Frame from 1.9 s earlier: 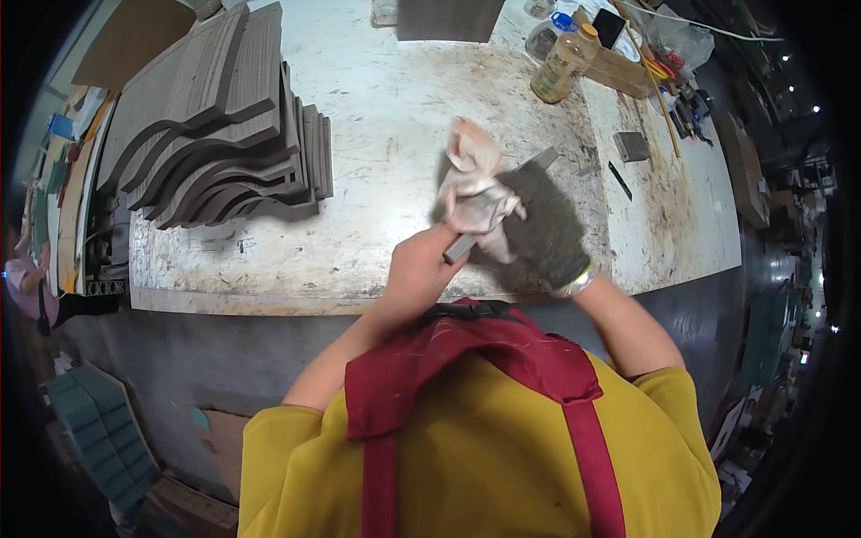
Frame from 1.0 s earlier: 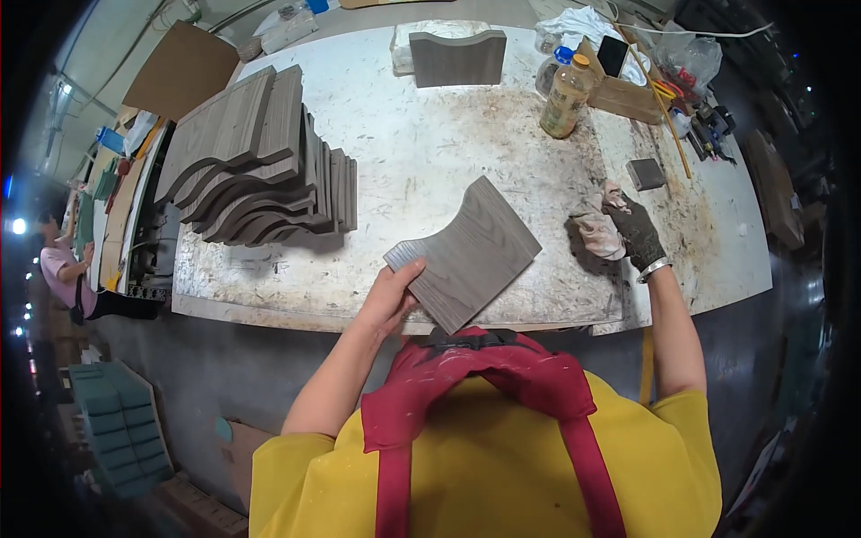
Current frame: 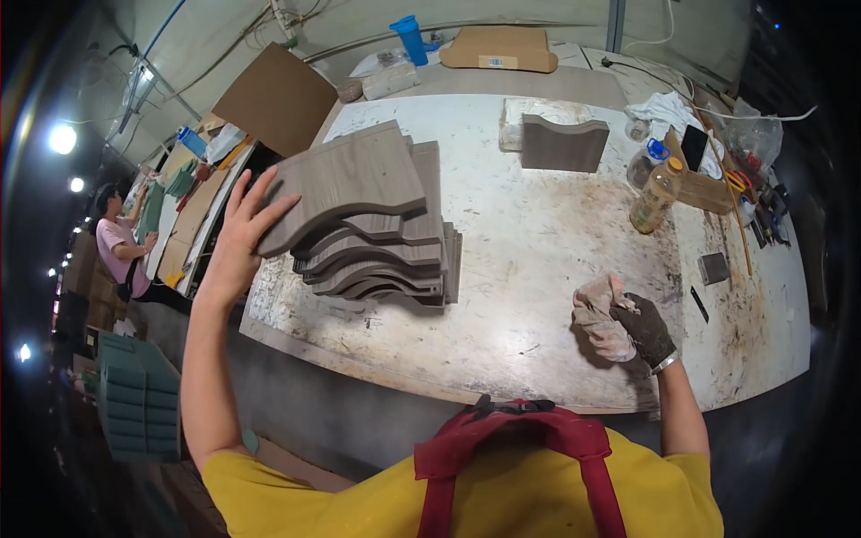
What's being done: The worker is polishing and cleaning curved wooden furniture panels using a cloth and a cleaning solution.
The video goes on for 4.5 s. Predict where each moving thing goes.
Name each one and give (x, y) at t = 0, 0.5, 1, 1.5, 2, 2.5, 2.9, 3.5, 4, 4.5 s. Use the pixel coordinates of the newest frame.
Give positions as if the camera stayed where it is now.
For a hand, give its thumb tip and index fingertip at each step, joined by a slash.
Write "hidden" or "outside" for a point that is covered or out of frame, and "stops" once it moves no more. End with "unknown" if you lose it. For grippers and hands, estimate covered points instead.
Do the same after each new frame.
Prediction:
stained pinkish-white cloth: (603, 317) (651, 276) (627, 310) (622, 334) (653, 331) (595, 263) (603, 285) (610, 305) (636, 337) (598, 284)
curved grey wooden panel: (562, 147) (562, 147) (562, 147) (555, 151) (569, 211) (596, 326) (604, 345) (592, 321) (582, 332) (589, 354)
curved grey wooden panel: hidden hidden hidden (559, 133) (577, 198) hidden hidden hidden (594, 325) (604, 351)
left hand: (263, 234)/(288, 201) (486, 315)/(504, 281) (611, 269)/(613, 271) (526, 122)/(500, 117) (519, 164)/(525, 170) (583, 237)/(593, 242) (615, 261)/(605, 259) (591, 234)/(591, 238) (563, 244)/(585, 274) (572, 253)/(594, 264)
right hand: (613, 313)/(611, 310) (633, 311)/(624, 299) (621, 321)/(606, 307) (625, 326)/(609, 330) (645, 323)/(629, 318) (603, 271)/(598, 245) (612, 296)/(602, 275) (619, 309)/(606, 292) (636, 337)/(633, 316) (601, 286)/(603, 260)

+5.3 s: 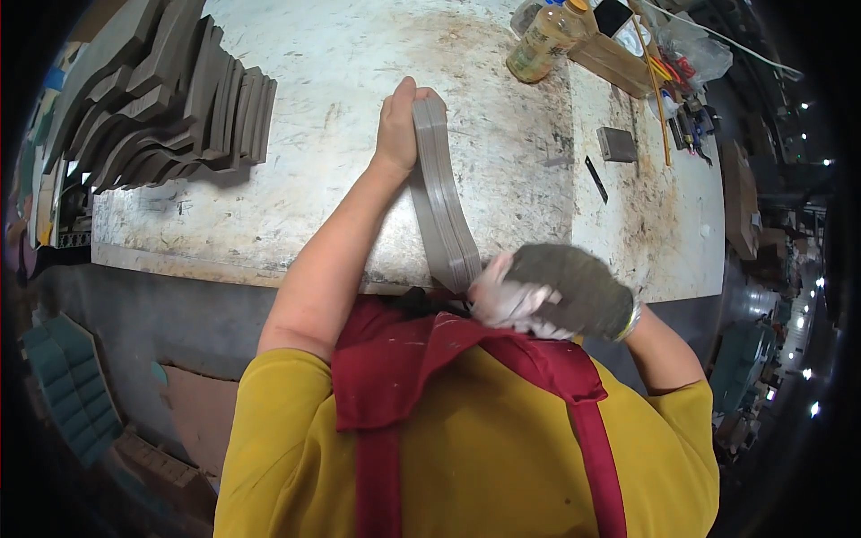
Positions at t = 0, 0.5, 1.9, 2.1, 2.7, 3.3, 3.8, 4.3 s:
stained pinkish-white cloth: (511, 299) (486, 315) (444, 112) (451, 221) (482, 201) (485, 197) (511, 256) (490, 176)
curved grey wooden panel: (435, 199) (442, 200) (449, 231) (441, 197) (439, 218) (441, 220) (436, 219) (439, 213)
curved grey wooden panel: (449, 195) (456, 197) (468, 236) (455, 158) (453, 216) (464, 210) (461, 212) (472, 215)
left hand: (406, 76)/(435, 117) (409, 81)/(440, 122) (435, 100)/(459, 100) (429, 98)/(452, 137) (445, 107)/(459, 127) (458, 115)/(473, 125) (448, 115)/(463, 127) (459, 108)/(472, 121)
right hand: (524, 305)/(508, 274) (504, 320)/(494, 298) (451, 126)/(459, 86) (450, 242)/(448, 193) (477, 215)/(467, 179) (472, 178)/(471, 179) (496, 245)/(485, 225) (479, 189)/(487, 183)

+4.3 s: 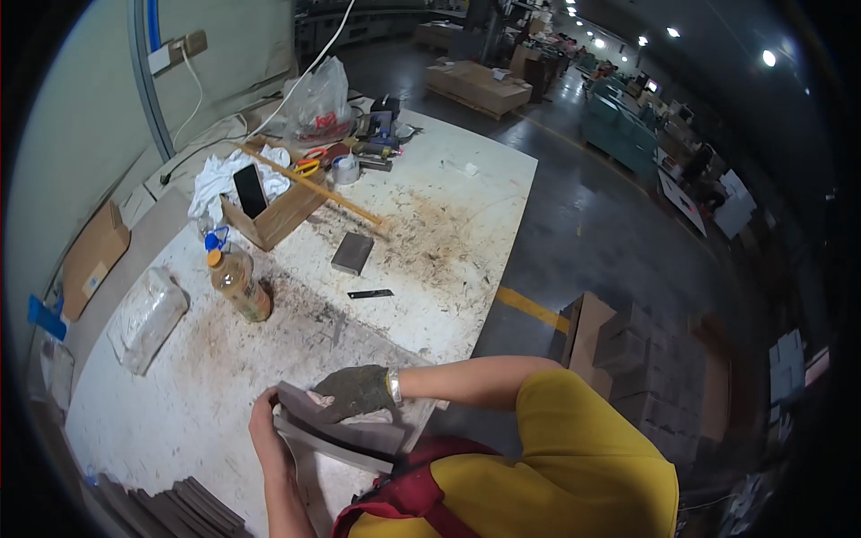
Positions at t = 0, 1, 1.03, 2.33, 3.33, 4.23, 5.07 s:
stained pinkish-white cloth: (320, 399) (352, 345) (353, 345) (291, 469) (389, 437) (315, 338) (314, 337)
curved grey wooden panel: (330, 451) (282, 466) (284, 464) (276, 436) (293, 449) (298, 456) (298, 456)
curved grey wooden panel: (343, 428) (319, 366) (321, 366) (312, 388) stops
plastic bottle with orange cap: (238, 285) (238, 285) (238, 285) (238, 285) (238, 285) (239, 285) (229, 319)
left hand: (260, 400)/(275, 390) (195, 418)/(237, 430) (197, 417)/(240, 429) (224, 405)/(264, 416) (217, 398)/(252, 411) (244, 291)/(202, 270) (248, 332)/(262, 301)
right hand: (323, 420)/(328, 399) (330, 348)/(321, 344) (332, 343)/(325, 338) (308, 483)/(279, 479) (388, 432)/(367, 426) (311, 376)/(294, 328) (298, 365)/(289, 320)

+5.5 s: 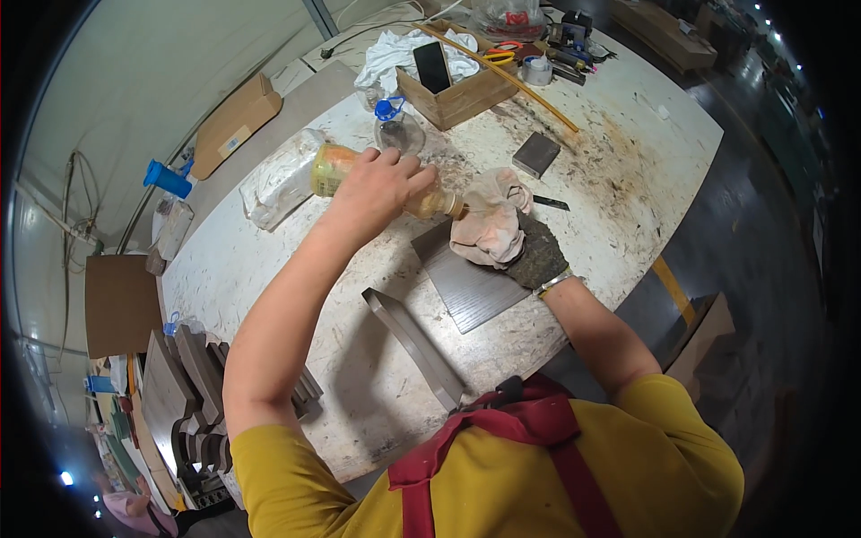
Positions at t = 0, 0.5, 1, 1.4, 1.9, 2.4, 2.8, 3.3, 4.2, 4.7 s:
stained pinkish-white cloth: (490, 223) (473, 221) (472, 233) (370, 287) (397, 335) (370, 302) (468, 287) (408, 319) (415, 331) (423, 369)
curved grey wooden panel: (414, 350) (414, 350) (414, 350) (433, 354) (440, 361) (437, 353) (398, 326) (427, 332) (429, 325) (408, 310)
plastic bottle with orange cap: (383, 183) (396, 187) (399, 162) stops
left hand: (399, 200)/(428, 173) (408, 203)/(423, 163) (381, 163)/(360, 146) (366, 275)/(396, 280) (374, 275)/(394, 281) (377, 272)/(391, 263) (339, 260)/(368, 275) (349, 261)/(376, 267) (364, 248)/(383, 258) (353, 252)/(384, 265)
right hand: (459, 247)/(466, 220) (446, 242)/(449, 220) (462, 263)/(452, 231) (403, 298)/(381, 276) (400, 340)/(377, 315) (390, 316)/(371, 285) (466, 318)/(441, 290) (407, 328)/(393, 292) (417, 338)/(406, 309) (450, 373)/(430, 347)

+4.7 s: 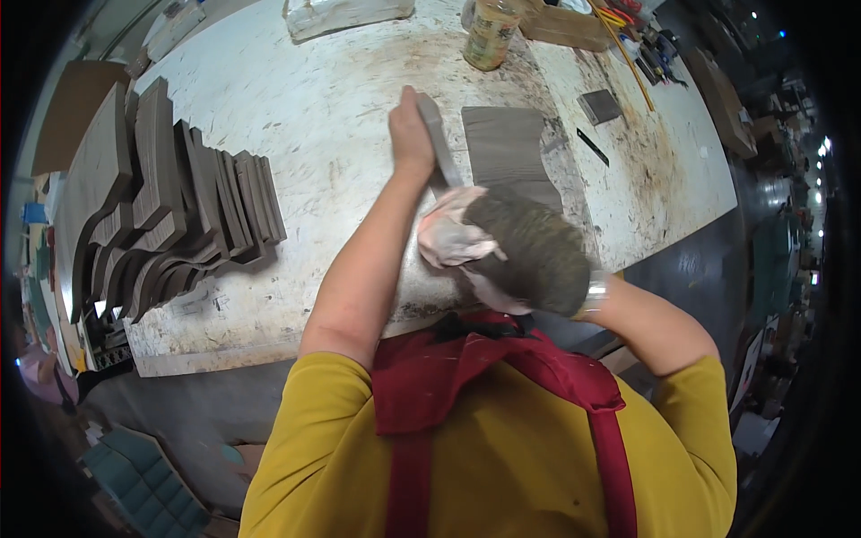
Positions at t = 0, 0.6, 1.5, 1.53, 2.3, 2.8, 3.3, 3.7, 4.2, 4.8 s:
stained pinkish-white cloth: (457, 235) (466, 220) (523, 211) (511, 210) (428, 144) (514, 244) (498, 158) (482, 216) (501, 234) (542, 179)
curved grey wooden panel: (447, 168) (436, 163) (432, 193) (432, 193) (447, 227) (445, 190) (433, 196) (444, 187) (413, 198) (430, 246)
left hand: (402, 86)/(428, 115) (406, 92)/(428, 122) (410, 86)/(426, 121) (410, 86)/(427, 121) (451, 119)/(442, 109) (420, 89)/(437, 122) (403, 92)/(421, 118) (409, 92)/(428, 121) (312, 144)/(355, 150) (402, 290)/(399, 260)
right hand: (487, 253)/(479, 213) (476, 210)/(478, 172) (527, 220)/(517, 185) (513, 229)/(504, 191) (447, 169)/(442, 125) (511, 244)/(494, 215) (493, 177)/(490, 136) (483, 228)/(464, 200) (477, 267)/(481, 217) (519, 199)/(501, 153)

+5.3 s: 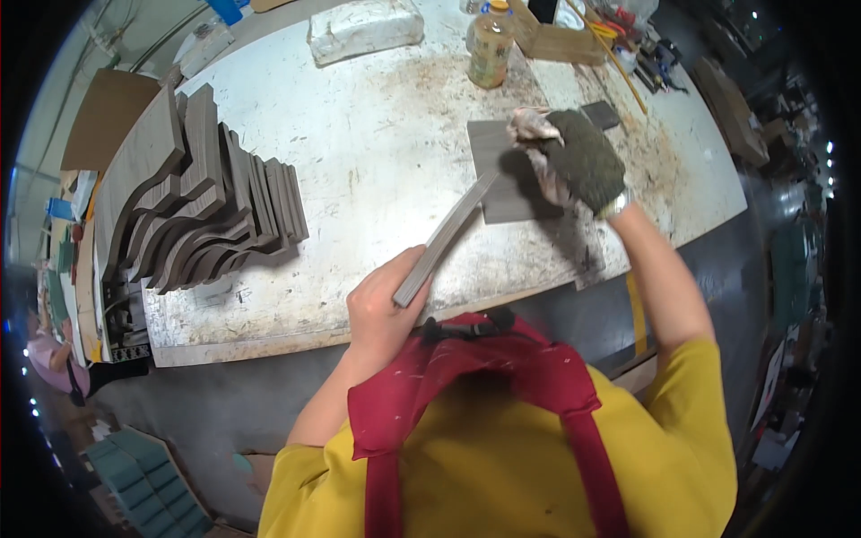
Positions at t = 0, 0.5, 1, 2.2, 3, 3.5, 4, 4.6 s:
stained pinkish-white cloth: (538, 148) (522, 162) (468, 170) (469, 165) (462, 184) (594, 184) (577, 217) (555, 201)
curved grey wooden panel: (447, 235) (439, 248) (432, 255) (429, 252) (435, 267) (469, 155) (497, 173) (478, 191)
left hand: (430, 275)/(425, 246) (415, 291)/(409, 263) (409, 290)/(405, 262) (403, 285)/(398, 262) (387, 258)/(391, 244) (477, 202)/(499, 169) (475, 190)/(448, 149) (459, 177)/(449, 143)
right hand: (516, 157)/(499, 135) (521, 165)/(519, 142) (489, 197)/(476, 165) (497, 196)/(495, 168) (476, 205)/(471, 179) (602, 180)/(599, 159) (577, 216)/(576, 194) (540, 207)/(529, 195)

